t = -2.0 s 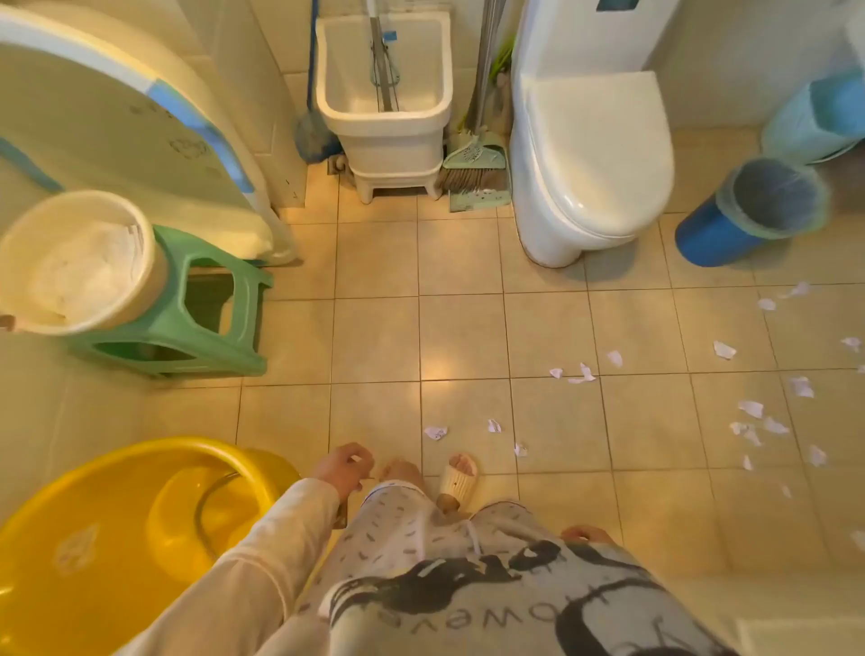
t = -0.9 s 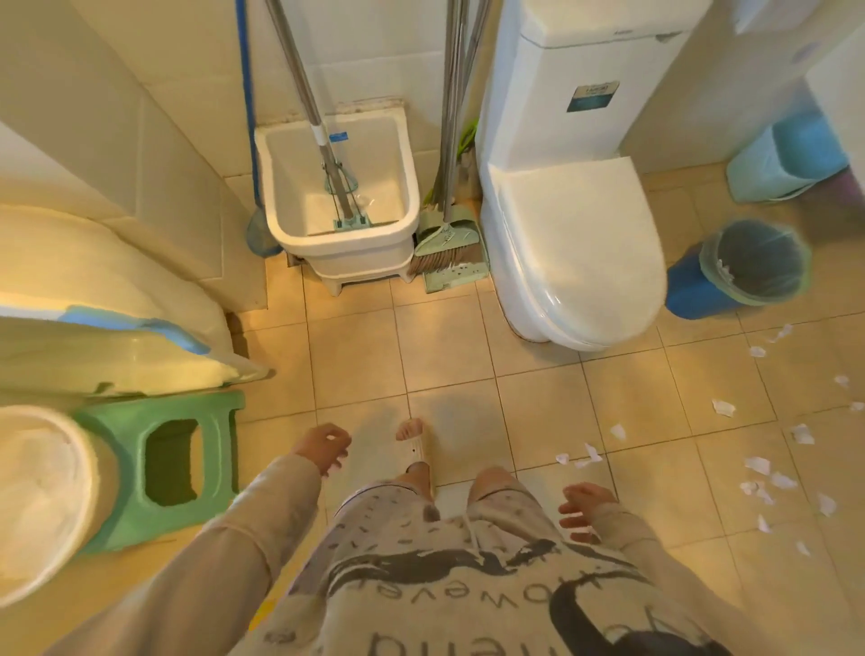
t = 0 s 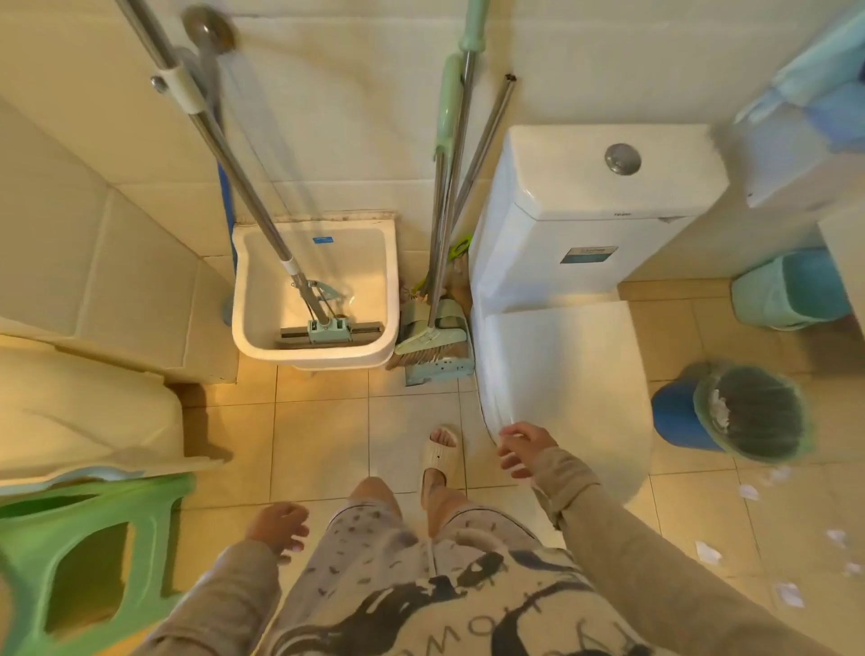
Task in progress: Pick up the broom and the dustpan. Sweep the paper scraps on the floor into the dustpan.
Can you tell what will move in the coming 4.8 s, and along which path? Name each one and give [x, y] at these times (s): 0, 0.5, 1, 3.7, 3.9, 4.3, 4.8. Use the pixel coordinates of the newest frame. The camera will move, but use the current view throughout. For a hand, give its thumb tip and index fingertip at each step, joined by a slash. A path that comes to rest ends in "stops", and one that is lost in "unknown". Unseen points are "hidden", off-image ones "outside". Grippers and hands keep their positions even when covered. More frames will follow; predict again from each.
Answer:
green broom with metal handle: [451, 183] [451, 183] [451, 183] hidden [299, 654] outside outside
green long-handled dustpan: [439, 361] [439, 361] [439, 361] [342, 463] [329, 562] outside outside
left hand: [302, 517]/[305, 523] [356, 384]/[358, 389] [423, 178]/[421, 174] [384, 453]/[405, 419] [366, 546]/[392, 508] outside outside
right hand: [503, 436]/[499, 436] [498, 369]/[495, 375] [490, 133]/[485, 138] unknown

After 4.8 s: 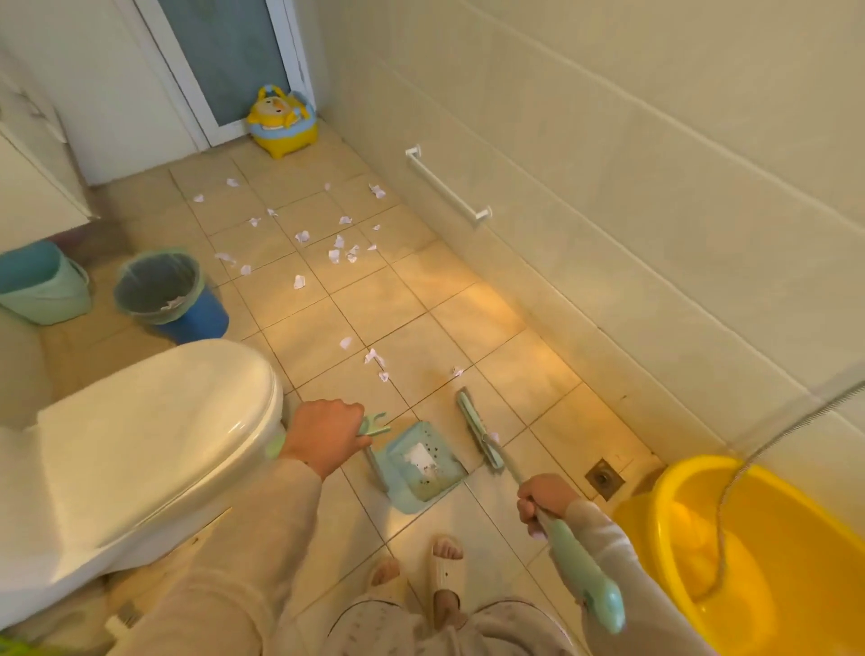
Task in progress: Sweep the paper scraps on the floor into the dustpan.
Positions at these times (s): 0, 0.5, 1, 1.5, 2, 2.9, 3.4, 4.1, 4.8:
green broom with metal handle: [520, 480] [518, 483] [508, 507] [560, 404] [551, 371] [538, 407] [502, 331] [468, 276] [430, 245]
green long-handled dustpan: [412, 464] [415, 464] [405, 466] [433, 439] [463, 410] [451, 415] [413, 387] [401, 349] [387, 352]
left hand: [373, 430]/[349, 418] [377, 426]/[353, 416] [373, 411]/[350, 402] [386, 404]/[362, 400] [438, 385]/[417, 386] [424, 393]/[401, 397] [372, 374]/[348, 387] [373, 346]/[351, 358] [351, 348]/[332, 364]
right hand: [530, 503]/[529, 506] [515, 510]/[515, 511] [513, 528]/[519, 528] [568, 428]/[575, 418] [559, 391]/[564, 395] [561, 435]/[561, 430] [516, 350]/[517, 340] [488, 289]/[489, 288] [442, 251]/[444, 250]

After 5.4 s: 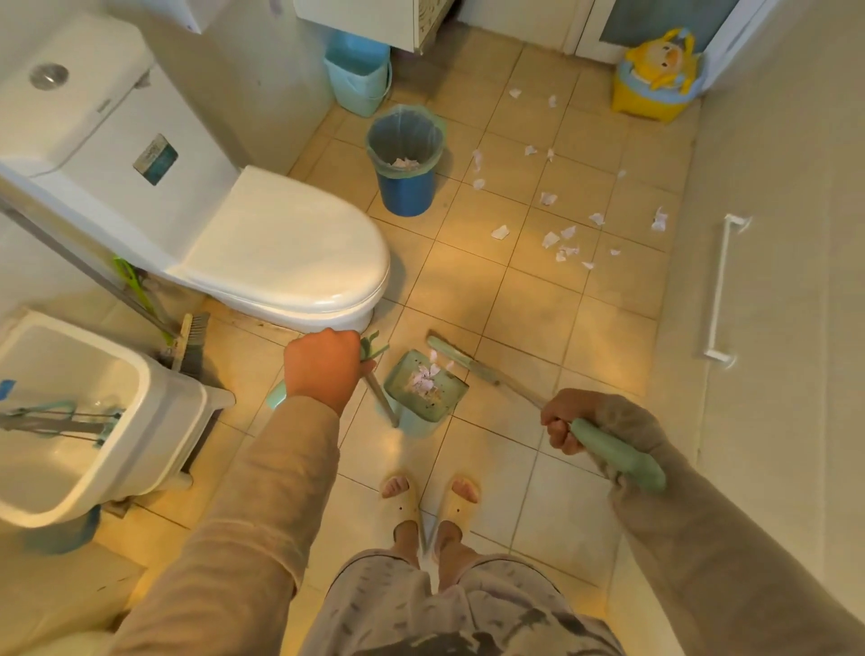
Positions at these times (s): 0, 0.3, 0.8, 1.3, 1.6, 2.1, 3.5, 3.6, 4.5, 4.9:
green broom with metal handle: [538, 403] [558, 404] [530, 450] [542, 451] [526, 435] [535, 440] [734, 250] [734, 236] [749, 96] [704, 175]
green long-handled dustpan: [423, 387] [421, 390] [411, 402] [403, 399] [398, 392] [402, 382] [627, 181] [628, 171] [634, 128] [638, 126]
white paper scrap: [550, 239] [550, 239] [550, 239] [550, 239] [550, 239] [550, 239] [550, 239] [550, 239] [550, 239] [644, 120]
white paper scrap: [565, 253] [565, 253] [565, 253] [565, 253] [565, 253] [565, 253] [565, 253] [565, 253] [565, 253] [658, 131]
left hand: [370, 357]/[342, 354] [370, 357]/[342, 353] [372, 359]/[345, 353] [368, 353]/[343, 348] [369, 347]/[346, 336] [373, 330]/[346, 322] [596, 143]/[572, 136] [597, 130]/[571, 124] [604, 95]/[579, 92] [607, 91]/[583, 86]
right hand: [551, 422]/[556, 419] [569, 422]/[577, 417] [539, 473]/[539, 469] [551, 482]/[563, 480] [530, 468]/[532, 465] [540, 465]/[551, 462] [734, 281]/[750, 265] [733, 267]/[753, 250] [745, 115]/[759, 100] [702, 200]/[711, 192]

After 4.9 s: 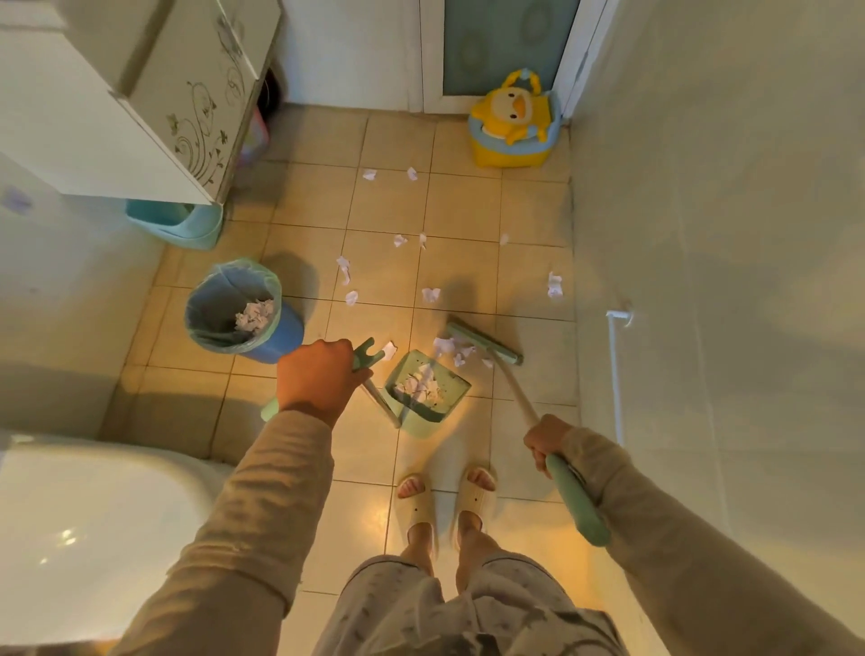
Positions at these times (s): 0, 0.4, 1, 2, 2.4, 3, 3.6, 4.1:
green broom with metal handle: [528, 413] [545, 447] [515, 441] [523, 335] [497, 340] [456, 349] [407, 316] [401, 370]
green long-handled dustpan: [423, 390] [420, 402] [410, 405] [408, 376] [398, 381] [372, 410] [358, 434] [347, 456]
left hand: [368, 360]/[339, 355] [373, 360]/[345, 354] [375, 373]/[353, 365] [326, 382]/[302, 381] [335, 434]/[306, 445] [308, 435]/[282, 453] [298, 484]/[276, 507] [288, 494]/[264, 518]
right hand: [534, 446]/[538, 451] [562, 480]/[565, 477] [530, 480]/[534, 477] [546, 366]/[546, 363] unknown

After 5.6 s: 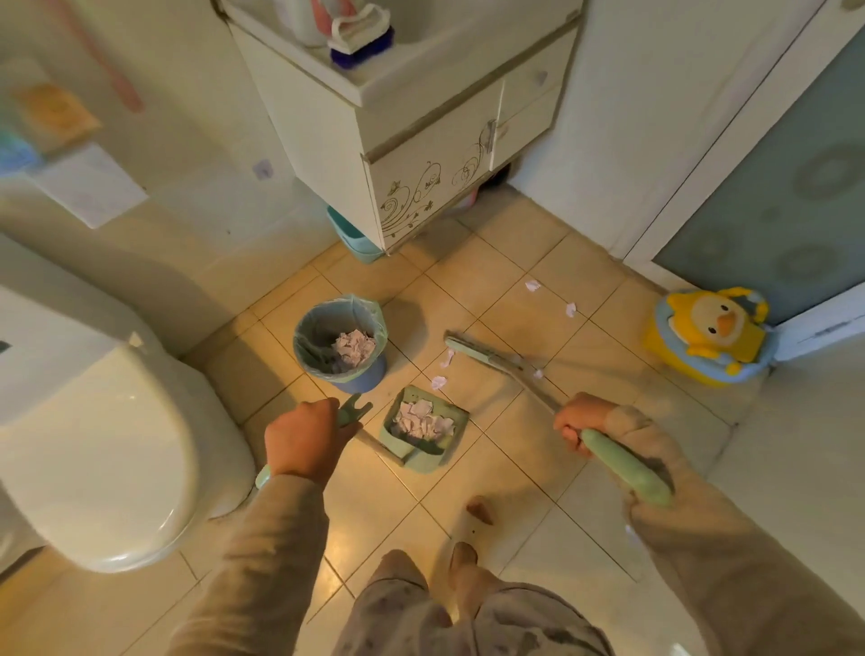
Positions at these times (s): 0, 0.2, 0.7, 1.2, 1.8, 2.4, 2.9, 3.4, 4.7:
green broom with metal handle: hidden hidden [511, 430] [545, 468] [621, 445] [548, 404] [520, 446] [566, 486] [690, 524]
green long-handled dustpan: [422, 429] [423, 409] [407, 401] [411, 408] [484, 392] [472, 326] [462, 329] [512, 348] [643, 395]
white paper scrap: [639, 525] [639, 525] [639, 525] [639, 525] [639, 525] [639, 525] [639, 525] [639, 525] [704, 461]
left hand: [362, 414]/[337, 415] [369, 389]/[343, 391] [363, 379]/[341, 375] [363, 380]/[341, 374] [432, 343]/[412, 330] [457, 286]/[439, 274] [458, 281]/[439, 267] [508, 303]/[495, 285] [653, 346]/[647, 323]

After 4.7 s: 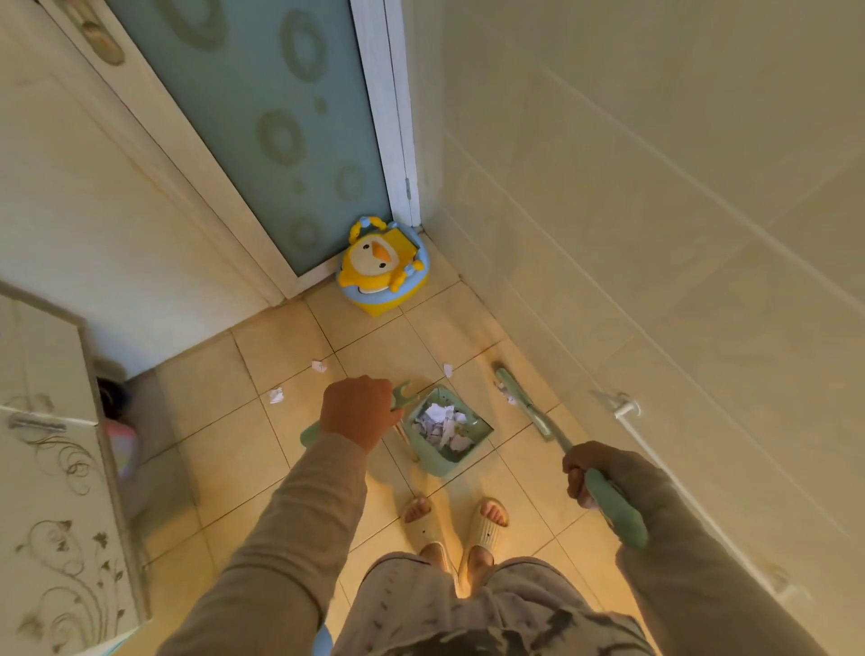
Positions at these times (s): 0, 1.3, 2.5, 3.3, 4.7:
green broom with metal handle: [564, 441] [517, 448] [416, 366] [323, 244] hidden
green long-handled dustpan: [445, 429] [399, 434] [299, 408] [298, 343] [270, 392]
small white paper scrap: [447, 369] [412, 384] hidden hidden hidden
left hand: [400, 401]/[374, 394] [358, 408]/[335, 406] [241, 417]/[213, 433] [259, 380]/[250, 404] [237, 430]/[229, 460]
right hand: [569, 481]/[572, 480] [533, 484]/[535, 487] [444, 387]/[441, 382] [347, 250]/[347, 242] unknown

